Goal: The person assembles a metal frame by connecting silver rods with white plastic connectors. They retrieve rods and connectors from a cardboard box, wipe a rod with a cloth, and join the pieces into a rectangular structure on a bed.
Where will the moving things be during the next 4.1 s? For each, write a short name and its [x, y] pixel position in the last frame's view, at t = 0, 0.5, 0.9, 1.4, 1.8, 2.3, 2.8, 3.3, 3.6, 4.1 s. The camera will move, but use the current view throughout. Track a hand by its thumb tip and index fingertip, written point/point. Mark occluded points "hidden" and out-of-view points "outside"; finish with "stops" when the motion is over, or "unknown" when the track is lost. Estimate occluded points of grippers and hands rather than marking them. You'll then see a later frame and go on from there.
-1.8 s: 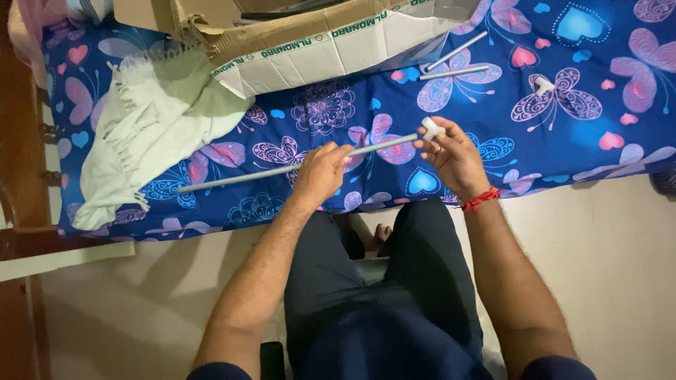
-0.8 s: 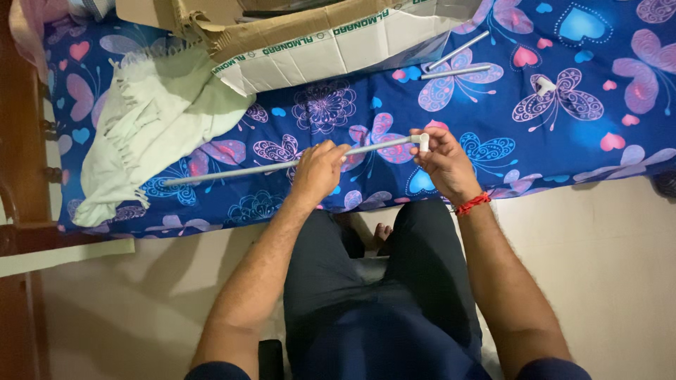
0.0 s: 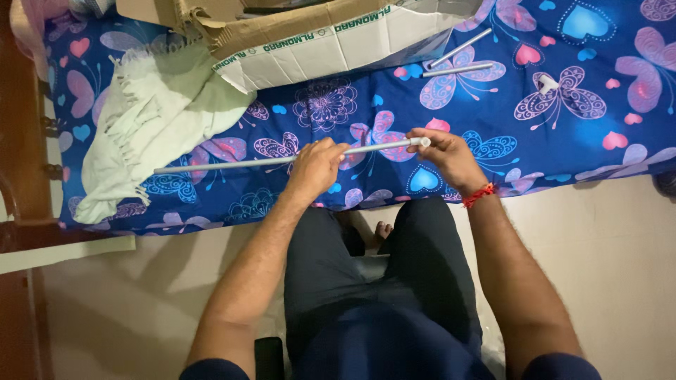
right hand: [420, 148]/[411, 134] [414, 146]/[406, 136] [408, 143]/[404, 130] [410, 142]/[409, 133] [419, 140]/[420, 131] [415, 147]/[412, 128] [412, 147]/[414, 135] [421, 141]/[419, 126] [417, 146]/[420, 128] [411, 144]/[408, 129]

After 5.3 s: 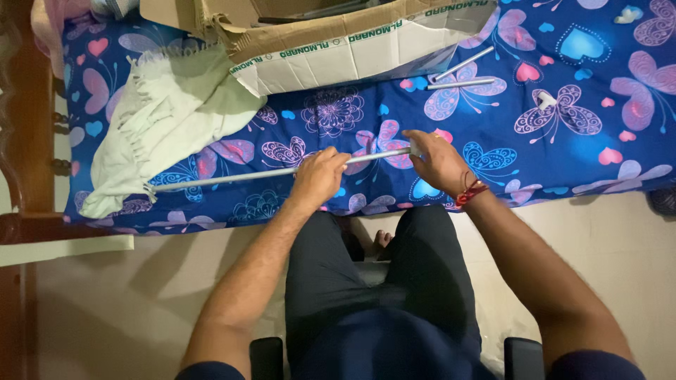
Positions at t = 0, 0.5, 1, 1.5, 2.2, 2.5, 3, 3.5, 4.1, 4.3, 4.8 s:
long silver rod: [283, 172] [277, 167] [261, 155] [259, 153] [254, 153] [258, 156] [270, 163] [274, 164] [275, 165] stops
white plastic connector: [414, 151] [410, 152] [407, 153] [403, 151] [403, 152] [402, 153] [403, 159] [404, 159] [408, 155] [409, 154] [415, 149]
left hand: [345, 167]/[348, 160] [339, 166]/[343, 158] [333, 158]/[339, 151] [332, 155]/[337, 147] [332, 156]/[337, 149] [331, 159]/[337, 151] [331, 166]/[337, 158] [332, 167]/[337, 158] stops
right hand: [413, 157]/[404, 134] [413, 157]/[408, 139] [410, 156]/[409, 146] [401, 154]/[409, 145] [403, 155]/[401, 143] [409, 155]/[401, 148] [410, 160]/[401, 157] [410, 160]/[403, 157] [411, 162]/[392, 149] [411, 161]/[395, 151] [415, 147]/[410, 142]

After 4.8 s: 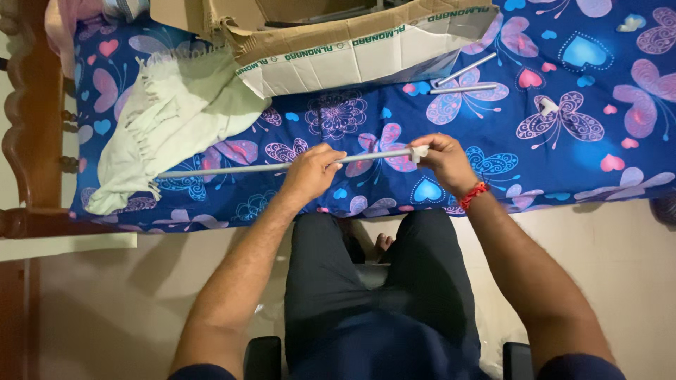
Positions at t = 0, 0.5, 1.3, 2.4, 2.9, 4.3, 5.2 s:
long silver rod: [285, 166] [284, 168] [285, 165] [283, 167] [276, 172] [360, 148] [371, 139]
white plastic connector: [418, 153] [414, 150] [414, 153] [423, 148] [389, 159] [291, 142] [251, 141]
left hand: [340, 165]/[344, 156] [340, 165]/[344, 155] [339, 164]/[342, 155] [336, 164]/[339, 156] [375, 173]/[370, 158] [299, 147]/[290, 136] [255, 142]/[250, 136]
right hand: [418, 151]/[413, 146] [415, 151]/[407, 143] [414, 154]/[406, 146] [427, 149]/[421, 140] [391, 159]/[386, 148] [438, 163]/[441, 158] [462, 171]/[465, 165]

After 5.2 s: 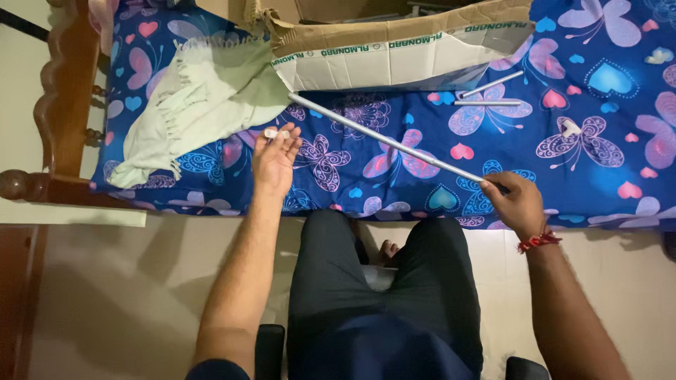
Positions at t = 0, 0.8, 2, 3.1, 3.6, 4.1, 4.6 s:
long silver rod: [393, 144] [399, 163] [443, 158] stops
white plastic connector: [276, 134] [278, 134] [295, 142] [303, 154] stops
left hand: [280, 135]/[275, 129] [284, 137]/[278, 122] [300, 149]/[300, 127] [296, 150]/[306, 145] [299, 152]/[309, 149] [300, 153]/[309, 150] [303, 158]/[302, 145]
right hand: [481, 184]/[485, 179] [489, 188]/[494, 183] [510, 168]/[517, 166] [501, 164]/[509, 163] [506, 163]/[512, 165] stops

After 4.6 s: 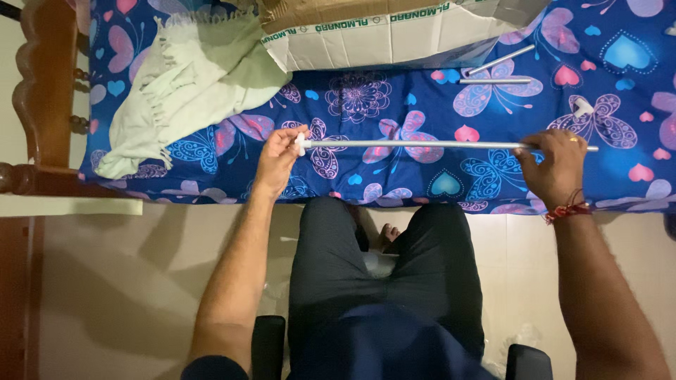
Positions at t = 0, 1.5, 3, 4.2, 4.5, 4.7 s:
long silver rod: [451, 145] [396, 129] stops
white plastic connector: [302, 144] [287, 135] stops
left hand: [299, 145]/[298, 131] [291, 143]/[282, 127] [360, 64]/[362, 38] outside outside outside
right hand: [514, 151]/[524, 150] [444, 128]/[450, 126] outside outside outside outside

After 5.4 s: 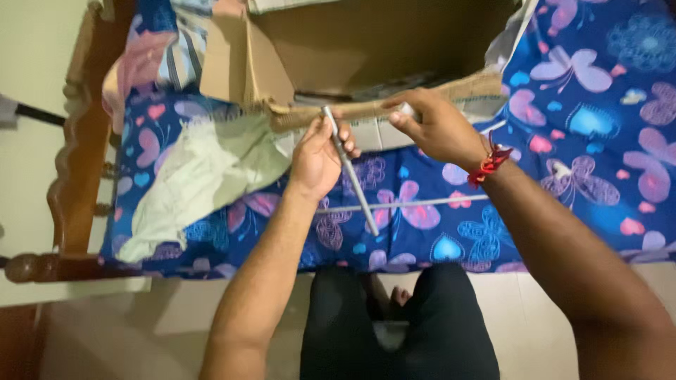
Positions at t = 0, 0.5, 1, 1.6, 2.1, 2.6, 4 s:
white plastic connector: [297, 212] [297, 212] [297, 212] [297, 212] [297, 212] [297, 212] [301, 193]
short silver rod: [351, 171] [371, 234] [363, 235] [356, 236] [364, 245] [298, 253] [300, 255]
short silver rod with white connector: [438, 132] [417, 205] [416, 215] [404, 203] [406, 197] [425, 156] [418, 166]
left hand: [326, 121]/[339, 118] [375, 191]/[377, 193] [377, 197]/[374, 206] [361, 196]/[362, 201] [355, 202]/[360, 202] [281, 216]/[288, 218] [302, 221]/[306, 207]
right hand: [393, 120]/[391, 108] [382, 192]/[380, 186] [376, 207]/[374, 200] [386, 209]/[393, 195] [384, 197]/[388, 195] [395, 154]/[399, 145] [391, 201]/[388, 195]

